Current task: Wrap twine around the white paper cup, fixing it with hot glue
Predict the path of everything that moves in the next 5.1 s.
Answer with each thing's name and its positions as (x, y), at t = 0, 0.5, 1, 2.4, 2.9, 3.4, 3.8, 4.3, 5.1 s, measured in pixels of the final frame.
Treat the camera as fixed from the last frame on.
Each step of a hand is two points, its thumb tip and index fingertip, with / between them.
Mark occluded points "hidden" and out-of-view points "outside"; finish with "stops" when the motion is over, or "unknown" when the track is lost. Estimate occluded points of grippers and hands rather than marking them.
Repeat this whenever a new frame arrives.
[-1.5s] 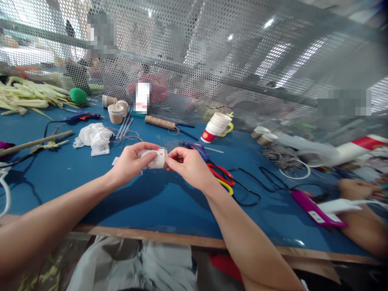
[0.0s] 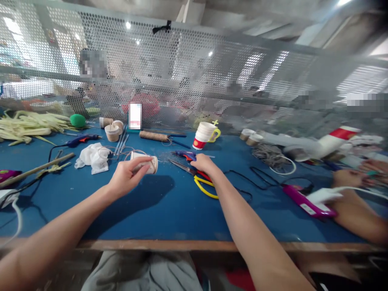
blue hot glue gun: (190, 157) (199, 142) (186, 159) (183, 168) (183, 168) (183, 169) (185, 167) (185, 169) (183, 171)
right hand: (189, 158)/(191, 157) (190, 149)/(190, 151) (180, 170)/(187, 179) (180, 177)/(191, 187) (180, 177)/(190, 188) (180, 178)/(189, 189) (181, 177)/(191, 189) (181, 179)/(191, 189) (180, 179)/(187, 188)

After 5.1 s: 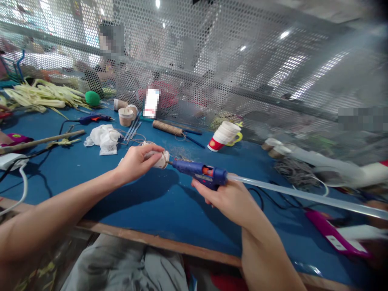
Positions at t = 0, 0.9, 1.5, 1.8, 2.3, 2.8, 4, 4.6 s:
blue hot glue gun: (202, 171) (205, 169) (206, 167) (205, 170) (204, 172) (206, 172) (210, 167) (210, 167)
left hand: (160, 154)/(164, 152) (162, 160)/(167, 154) (162, 161)/(168, 156) (162, 157)/(166, 154) (161, 155)/(165, 153) (161, 155)/(165, 153) (162, 164)/(169, 158) (162, 165)/(170, 160)
right hand: (194, 179)/(199, 190) (197, 177)/(208, 193) (198, 176)/(207, 191) (197, 178)/(206, 193) (195, 180)/(200, 190) (196, 179)/(204, 191) (200, 175)/(206, 190) (202, 176)/(208, 191)

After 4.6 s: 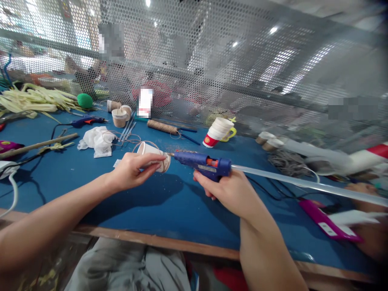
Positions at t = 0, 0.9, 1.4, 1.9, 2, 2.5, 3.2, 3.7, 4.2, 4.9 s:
white paper cup: (155, 157) (154, 156) (154, 156) (153, 158) (152, 156) (153, 158) (156, 158) (156, 159) (159, 163) (160, 171)
blue hot glue gun: (204, 163) (204, 167) (204, 167) (200, 169) (199, 170) (200, 170) (206, 163) (207, 140) (195, 150) hidden
strand of jute twine: (166, 162) (164, 160) (164, 159) (162, 159) (162, 158) (163, 159) (167, 163) (166, 163) (169, 168) (176, 161)
left hand: (157, 164)/(165, 158) (156, 162)/(163, 155) (156, 162)/(163, 155) (156, 155)/(160, 152) (156, 155)/(159, 152) (156, 155)/(160, 152) (158, 166)/(166, 159) (159, 165)/(165, 159) (161, 171)/(169, 165) (163, 168)/(168, 164)
right hand: (197, 173)/(203, 187) (195, 176)/(203, 190) (195, 175)/(205, 190) (192, 178)/(199, 191) (190, 178)/(197, 190) (191, 178)/(199, 188) (196, 173)/(202, 185) (202, 144)/(204, 150) (189, 146)/(189, 151) (175, 150)/(178, 153)

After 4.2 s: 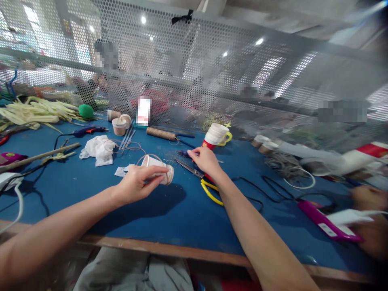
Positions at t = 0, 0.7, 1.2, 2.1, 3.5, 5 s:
white paper cup: (158, 169) (160, 177) stops
strand of jute twine: (169, 174) (175, 167) (175, 169) (175, 169) (173, 167) (171, 167)
right hand: (187, 152)/(187, 156) (174, 156)/(176, 159) (172, 156)/(177, 161) (172, 156)/(178, 163) (169, 160)/(174, 167) (166, 160)/(170, 168)

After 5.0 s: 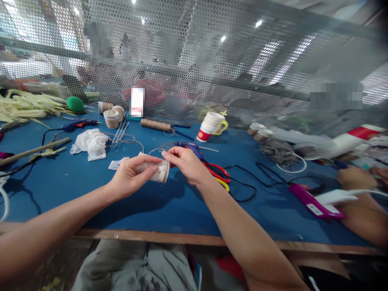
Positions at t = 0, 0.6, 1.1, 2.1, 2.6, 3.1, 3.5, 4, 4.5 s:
white paper cup: (155, 169) (149, 161) (149, 161) (149, 161) (151, 156) (159, 162) (158, 164) (158, 165) (162, 173)
strand of jute twine: (166, 158) (159, 159) (159, 159) (160, 160) (164, 154) (171, 159) (170, 159) (171, 162) (172, 163)
left hand: (157, 168)/(161, 163) (152, 154)/(153, 151) (152, 156)/(154, 152) (153, 157)/(155, 153) (152, 152)/(154, 140) (160, 167)/(167, 152) (158, 169)/(164, 155) (159, 171)/(163, 151) (162, 180)/(169, 160)
right hand: (160, 152)/(165, 159) (157, 166)/(161, 167) (158, 165)/(162, 167) (160, 165)/(162, 167) (165, 164)/(167, 166) (177, 145)/(162, 151) (173, 149)/(164, 149) (173, 153)/(178, 162) (167, 139)/(170, 145)

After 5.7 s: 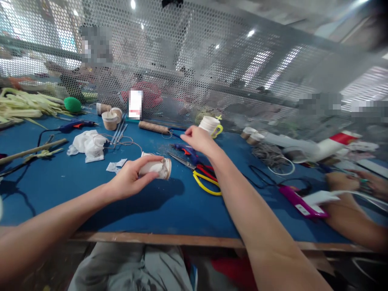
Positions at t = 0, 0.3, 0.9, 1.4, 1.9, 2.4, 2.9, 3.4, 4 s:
white paper cup: (156, 167) (156, 166) (152, 164) (148, 164) (147, 168) stops
blue hot glue gun: (188, 152) (188, 152) (204, 139) (189, 159) (184, 163) (184, 164) stops
strand of jute twine: (167, 168) (167, 167) (162, 165) (157, 166) (156, 169) stops
left hand: (157, 174)/(163, 159) (156, 172)/(161, 159) (153, 163)/(156, 156) (151, 165)/(154, 158) stops
right hand: (179, 139)/(182, 142) (187, 157)/(192, 159) (195, 149)/(193, 151) (182, 168)/(191, 176) (179, 171)/(187, 182) (180, 172)/(184, 181) (180, 173)/(186, 183) (180, 174)/(190, 184) (182, 175)/(190, 184)

